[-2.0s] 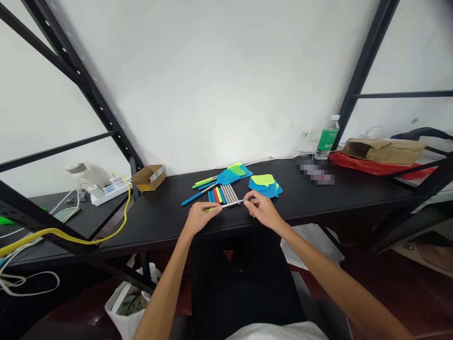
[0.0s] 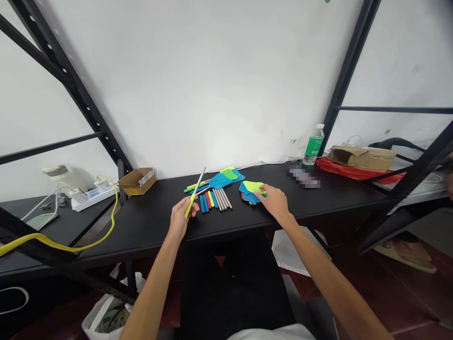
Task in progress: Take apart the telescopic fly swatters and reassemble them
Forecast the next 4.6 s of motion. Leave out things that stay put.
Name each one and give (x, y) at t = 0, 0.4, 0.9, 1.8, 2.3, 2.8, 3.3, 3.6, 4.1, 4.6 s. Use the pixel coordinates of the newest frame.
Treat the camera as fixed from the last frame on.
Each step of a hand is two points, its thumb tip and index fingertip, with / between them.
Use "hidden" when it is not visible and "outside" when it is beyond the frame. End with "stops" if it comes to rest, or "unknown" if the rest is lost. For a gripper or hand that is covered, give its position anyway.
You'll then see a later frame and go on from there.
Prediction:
metal swatter shaft with lime-green grip: (195, 193) (195, 192) (196, 192) (196, 193) (202, 195) (209, 198) (212, 200) stops
lime-green swatter head: (254, 187) (257, 184) (258, 185) (265, 181) (276, 178) (274, 170) (256, 175) (251, 178) stops
left hand: (192, 199)/(198, 198) (192, 199)/(198, 198) (193, 199)/(198, 198) (193, 199)/(198, 198) (197, 202)/(199, 201) (202, 206)/(204, 203) (204, 208)/(206, 205) stops
right hand: (257, 192)/(260, 189) (269, 189)/(268, 187) (260, 193)/(264, 184) (269, 184)/(271, 188) (288, 181)/(285, 182) (270, 183)/(272, 186) (252, 190)/(256, 194) (249, 192)/(249, 195) (250, 190)/(250, 195) (250, 188)/(252, 194)

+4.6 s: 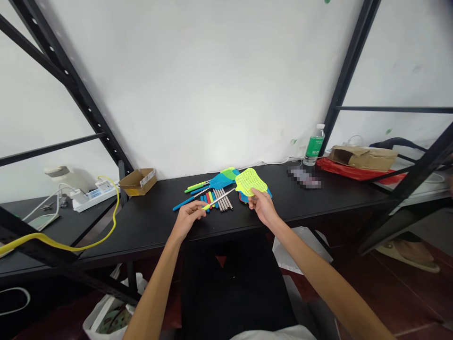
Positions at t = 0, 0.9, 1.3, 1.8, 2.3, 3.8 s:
metal swatter shaft with lime-green grip: (214, 201) (215, 204) (215, 206) (213, 207) (215, 206) (185, 202)
lime-green swatter head: (251, 182) (252, 184) (251, 187) (250, 190) (253, 188) (209, 180)
right hand: (251, 188)/(253, 195) (250, 192)/(249, 203) (248, 194)/(247, 202) (246, 197)/(244, 209) (240, 198)/(241, 213) (235, 209)/(236, 215)

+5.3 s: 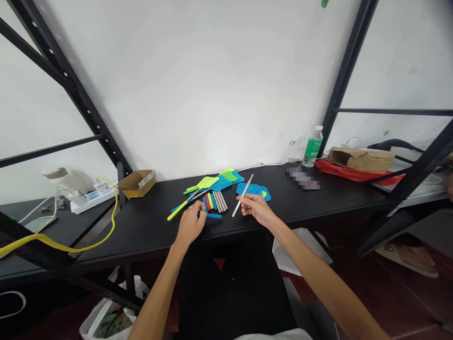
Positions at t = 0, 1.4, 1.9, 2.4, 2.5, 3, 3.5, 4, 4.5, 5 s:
silver telescopic rod: (243, 195) (244, 199) (244, 199) (244, 200) (244, 200) (240, 198) (236, 197) (235, 200) (233, 206) (228, 210)
left hand: (203, 210)/(206, 212) (211, 219)/(216, 213) (214, 218)/(218, 213) (215, 217)/(218, 213) (215, 218)/(218, 213) (211, 211)/(214, 215) (211, 212)/(213, 210) (212, 213)/(213, 210) (214, 215)/(216, 213) (215, 215)/(217, 215)
right hand: (240, 198)/(237, 199) (244, 194)/(242, 199) (243, 195)/(241, 200) (241, 196)/(238, 202) (240, 197)/(237, 203) (244, 194)/(241, 196) (243, 195)/(243, 200) (239, 199)/(240, 205) (236, 206)/(234, 211) (236, 203)/(234, 205)

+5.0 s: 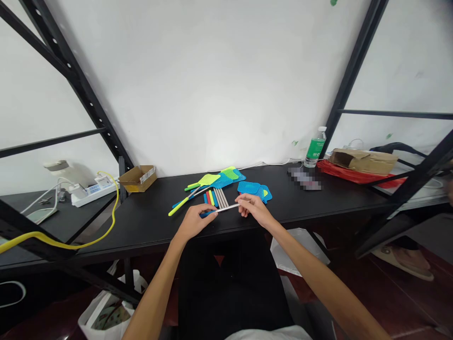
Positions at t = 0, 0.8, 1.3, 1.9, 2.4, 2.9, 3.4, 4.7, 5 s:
right hand: (239, 200)/(236, 203) (237, 204)/(233, 203) (238, 202)/(237, 200) (237, 203)/(240, 204) (236, 205)/(237, 207) (245, 195)/(243, 193) (244, 204)/(248, 196) (256, 189)/(258, 188) (259, 186)/(263, 189)

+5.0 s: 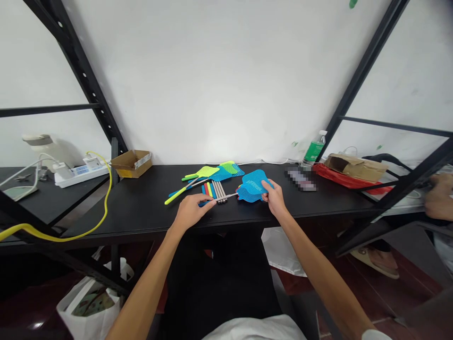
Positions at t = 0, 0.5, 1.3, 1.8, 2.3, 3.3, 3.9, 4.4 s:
right hand: (261, 181)/(263, 185) (258, 183)/(261, 188) (259, 182)/(264, 193) (258, 182)/(264, 195) (257, 183)/(265, 197) (256, 184)/(257, 200) (255, 185)/(258, 201) (259, 182)/(265, 195)

